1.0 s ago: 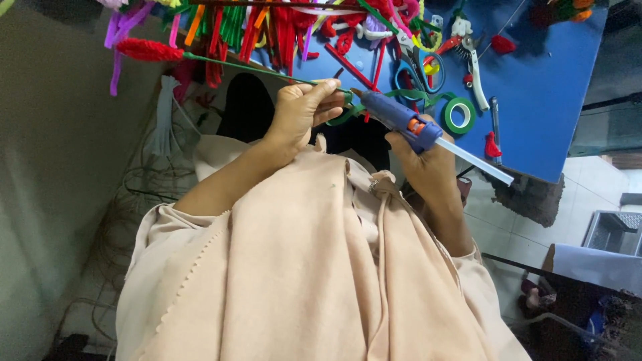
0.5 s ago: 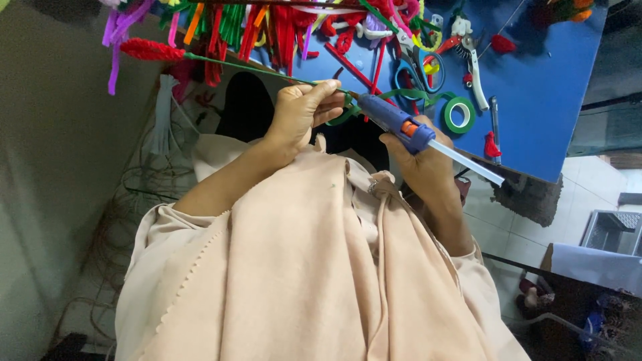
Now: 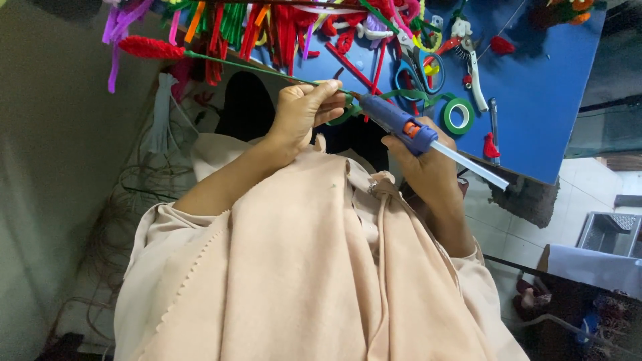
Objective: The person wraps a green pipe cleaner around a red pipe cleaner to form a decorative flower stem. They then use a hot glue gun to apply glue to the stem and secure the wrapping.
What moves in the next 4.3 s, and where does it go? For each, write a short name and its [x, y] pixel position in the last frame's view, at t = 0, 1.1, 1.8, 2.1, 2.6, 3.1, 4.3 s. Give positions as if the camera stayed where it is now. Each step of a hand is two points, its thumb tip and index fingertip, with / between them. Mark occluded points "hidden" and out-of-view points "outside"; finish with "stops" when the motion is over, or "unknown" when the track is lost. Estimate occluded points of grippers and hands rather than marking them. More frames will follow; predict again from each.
red pipe cleaner flower with green stem: [236, 64] [239, 66] [239, 65] [240, 66] [242, 66] [235, 58] [273, 10]
blue hot glue gun: [398, 121] [396, 120] [400, 117] [400, 119] [411, 118] [454, 114] [522, 109]
left hand: [337, 83]/[340, 85] [337, 82]/[341, 84] [337, 81]/[341, 83] [337, 81]/[341, 84] [337, 82]/[340, 84] [345, 86]/[343, 88] [399, 92]/[404, 80]
right hand: [383, 138]/[402, 134] [383, 137]/[405, 132] [390, 134]/[404, 129] [391, 135]/[405, 131] [396, 135]/[409, 137] [459, 118]/[430, 133] [521, 113]/[516, 129]

